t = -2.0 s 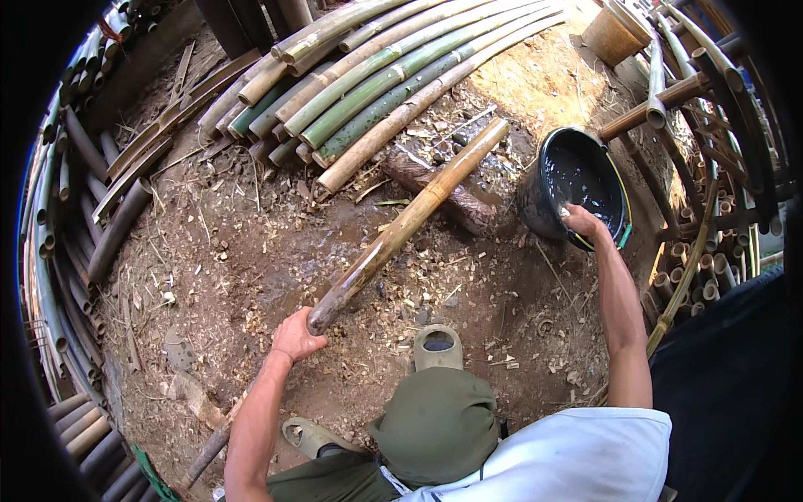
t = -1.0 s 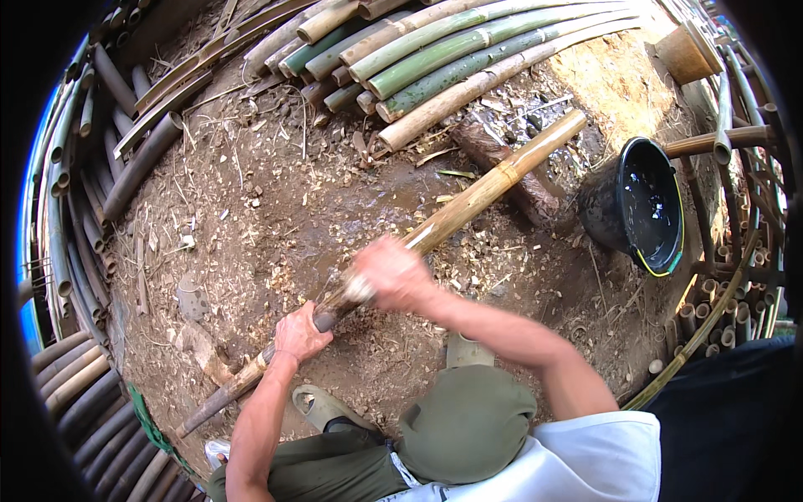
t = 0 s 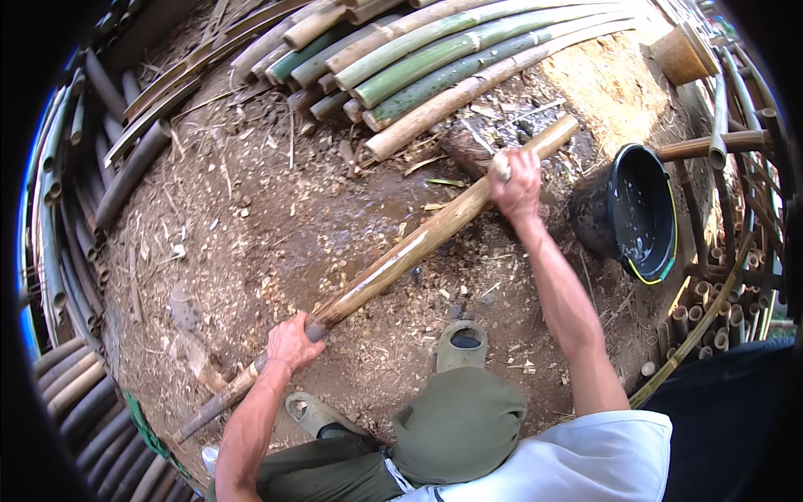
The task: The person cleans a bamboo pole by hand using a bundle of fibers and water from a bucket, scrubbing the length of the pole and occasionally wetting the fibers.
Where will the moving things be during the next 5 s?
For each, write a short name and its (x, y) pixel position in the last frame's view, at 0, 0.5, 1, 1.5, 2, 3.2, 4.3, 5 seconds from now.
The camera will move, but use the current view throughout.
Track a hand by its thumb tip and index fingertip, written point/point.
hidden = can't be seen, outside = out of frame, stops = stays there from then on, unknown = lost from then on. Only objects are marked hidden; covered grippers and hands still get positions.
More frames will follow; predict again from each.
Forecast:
long tan bamboo pole: (383, 274) (358, 295) (363, 291) (357, 299) (357, 299) (368, 287) (377, 244) (386, 245)
bundle of pale scrubbing fibers: (502, 167) (493, 178) (308, 333) (295, 340) (494, 167) (301, 334) (603, 216) (635, 219)
left hand: (319, 344)/(306, 324) (291, 380)/(268, 346) (282, 374)/(271, 357) (286, 373)/(280, 356) (286, 370)/(268, 350) (292, 364)/(282, 342) (276, 357)/(263, 345) (279, 356)/(266, 342)
right hand: (489, 167)/(500, 157) (469, 197)/(472, 173) (322, 319)/(313, 304) (305, 340)/(308, 325) (476, 179)/(475, 168) (314, 328)/(311, 315) (601, 222)/(603, 221) (657, 221)/(641, 202)

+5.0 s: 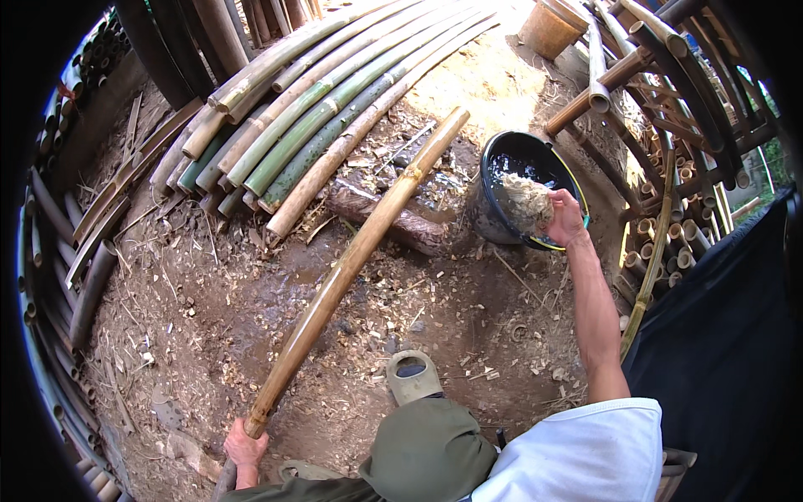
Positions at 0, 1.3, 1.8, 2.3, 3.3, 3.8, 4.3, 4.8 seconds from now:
long tan bamboo pole: (320, 311) (291, 375) (294, 373) (284, 385) (308, 350) (285, 378) (291, 359) (291, 363)
bundle of pale scrubbing fibers: (526, 201) (317, 324) (313, 321) (275, 360) (300, 326) (240, 414) (252, 386) (248, 398)
left hand: (260, 435)/(244, 425) (267, 438)/(262, 426) (270, 438)/(248, 424) (265, 433)/(247, 420) (263, 445)/(258, 435) (263, 434)/(253, 420) stops
right hand: (546, 192)/(526, 183) (311, 340)/(299, 324) (317, 343)/(299, 333) (281, 377)/(262, 370) (304, 324)/(290, 316) (259, 420)/(242, 416) (268, 396)/(247, 390) (268, 406)/(242, 400)

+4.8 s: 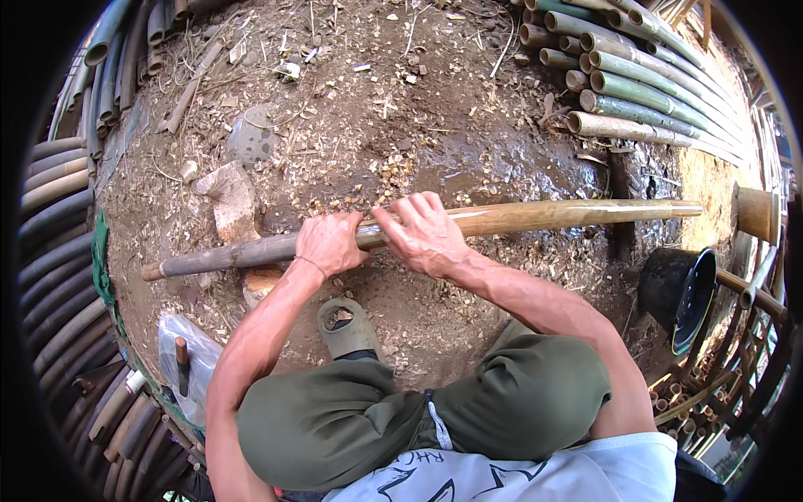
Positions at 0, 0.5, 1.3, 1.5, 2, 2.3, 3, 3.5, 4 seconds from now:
long tan bamboo pole: (467, 222) (471, 230) (410, 242) (440, 236) (464, 228) (437, 234) (467, 225) (483, 229) (499, 216)
bundle of pale scrubbing fibers: (394, 213) (404, 222) (422, 217) (466, 217) (400, 227) (505, 224) (403, 218) (411, 207) (687, 234)
left hand: (360, 253)/(354, 227) (352, 245)/(357, 229) (353, 248)/(357, 233) (364, 262)/(363, 240) (369, 267)/(368, 237) (363, 262)/(361, 236) (357, 260)/(359, 244) (367, 263)/(366, 237) (373, 260)/(373, 228)
right hand: (404, 238)/(388, 210) (412, 246)/(395, 221) (427, 235)/(423, 218) (469, 224)/(466, 206) (408, 242)/(400, 220) (489, 231)/(484, 211) (391, 241)/(392, 220) (413, 209)/(424, 218) (692, 226)/(697, 217)

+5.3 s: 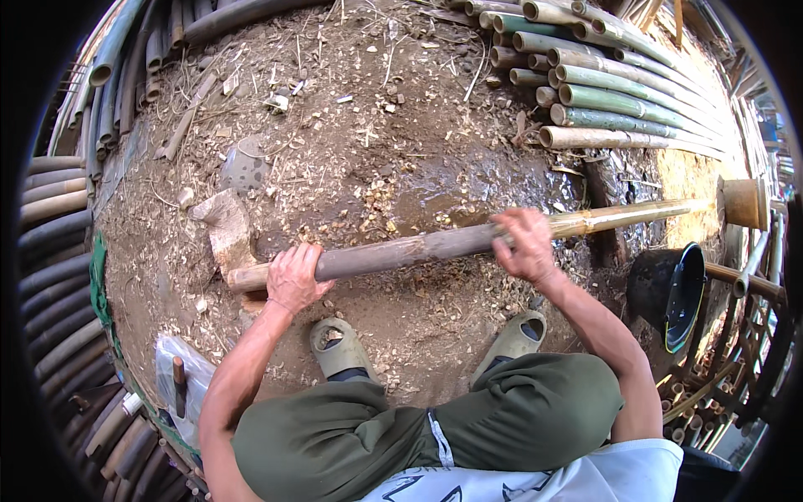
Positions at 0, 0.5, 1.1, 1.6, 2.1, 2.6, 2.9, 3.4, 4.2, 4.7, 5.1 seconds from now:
long tan bamboo pole: (483, 237) (544, 232) (536, 229) (531, 231) (533, 233) (536, 234) (530, 236) (533, 236) (547, 218) (645, 203) (645, 201)
bundle of pale scrubbing fibers: (504, 235) (480, 247) (477, 242) (427, 252) (401, 257) (464, 250) (585, 225) (596, 210) (641, 202) (658, 297) (684, 288)
left hand: (330, 278)/(321, 250) (331, 290)/(326, 266) (361, 275)/(359, 244) (369, 282)/(365, 267) (366, 281)/(364, 254) (370, 287)/(367, 263) (360, 285)/(362, 253) (367, 278)/(366, 248) (306, 290)/(298, 261) (488, 254)/(477, 234) (540, 208)/(519, 224)
right hand: (500, 240)/(501, 216) (479, 251)/(478, 230) (480, 239)/(486, 225) (431, 249)/(438, 234) (420, 254)/(425, 240) (470, 236)/(475, 236) (569, 215)/(571, 218) (586, 203)/(586, 211) (641, 201)/(648, 199) (653, 302)/(656, 299) (688, 285)/(683, 274)

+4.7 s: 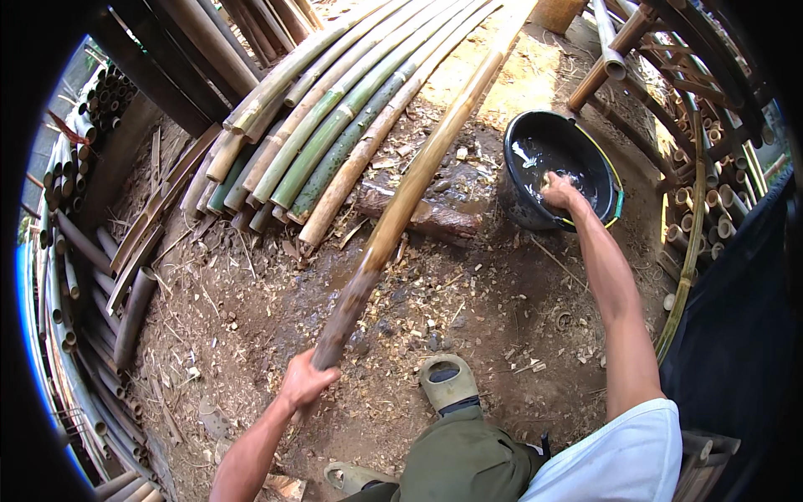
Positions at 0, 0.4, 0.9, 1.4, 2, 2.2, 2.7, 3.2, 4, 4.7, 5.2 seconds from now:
long tan bamboo pole: (420, 172) (425, 165) (421, 190) (419, 189) (415, 200) (418, 200) (419, 197) (422, 196) (425, 179) (430, 157) (417, 196)
bundle of pale scrubbing fibers: (550, 186) (526, 181) (340, 359) (353, 307) (359, 326) (367, 304) (397, 262) (399, 259) (396, 228) (407, 190) (385, 274)
left hand: (340, 373)/(334, 359) (350, 294)/(364, 310) (315, 334)/(357, 329) (339, 336)/(356, 335) (340, 344)/(359, 342) (347, 345)/(365, 341) (350, 345)/(369, 340) (356, 331)/(375, 332) (344, 341)/(363, 345) (334, 347)/(357, 353) (337, 345)/(362, 351)
right hand: (550, 195)/(552, 188) (522, 175)/(512, 170) (335, 355)/(337, 345) (353, 305)/(343, 286) (355, 321)/(357, 315) (365, 299)/(369, 293) (382, 280)/(383, 277) (387, 264)/(385, 258) (389, 224)/(391, 220) (396, 197)/(396, 192) (371, 278)/(374, 270)

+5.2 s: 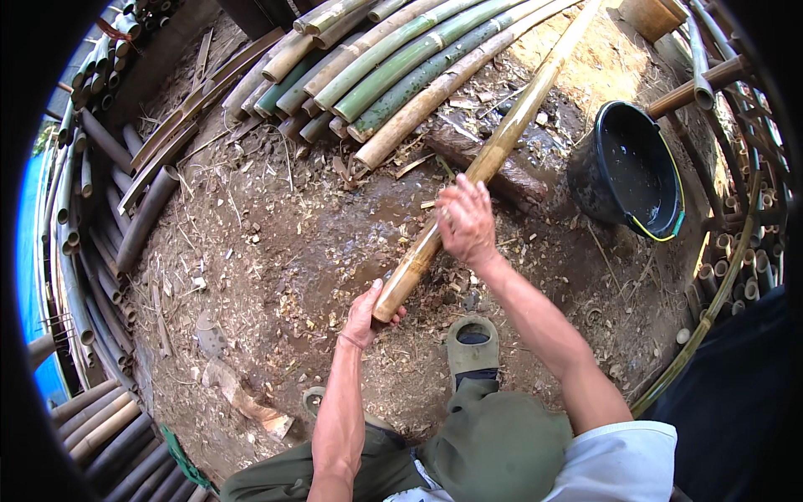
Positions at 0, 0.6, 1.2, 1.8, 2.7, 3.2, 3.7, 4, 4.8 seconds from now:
long tan bamboo pole: (499, 146) (511, 130) (491, 149) (498, 144) (489, 155) (500, 151) (498, 153) (495, 141) (495, 153)
bundle of pale scrubbing fibers: (448, 215) (478, 164) (457, 197) (460, 184) (440, 210) (449, 202) (425, 239) (463, 177) (438, 223)
left hand: (373, 278)/(395, 290) (378, 278)/(398, 298) (366, 284)/(388, 290) (373, 289)/(391, 303) (373, 289)/(391, 300) (380, 288)/(399, 299) (378, 289)/(397, 299) (380, 294)/(392, 310) (377, 282)/(398, 299)
right hand: (433, 215)/(436, 208) (469, 160)/(472, 159) (452, 186)/(456, 181) (462, 175)/(464, 173) (435, 200)/(438, 198) (437, 205)/(440, 203) (416, 244)/(418, 242) (465, 168)/(467, 169) (429, 228)/(428, 223)

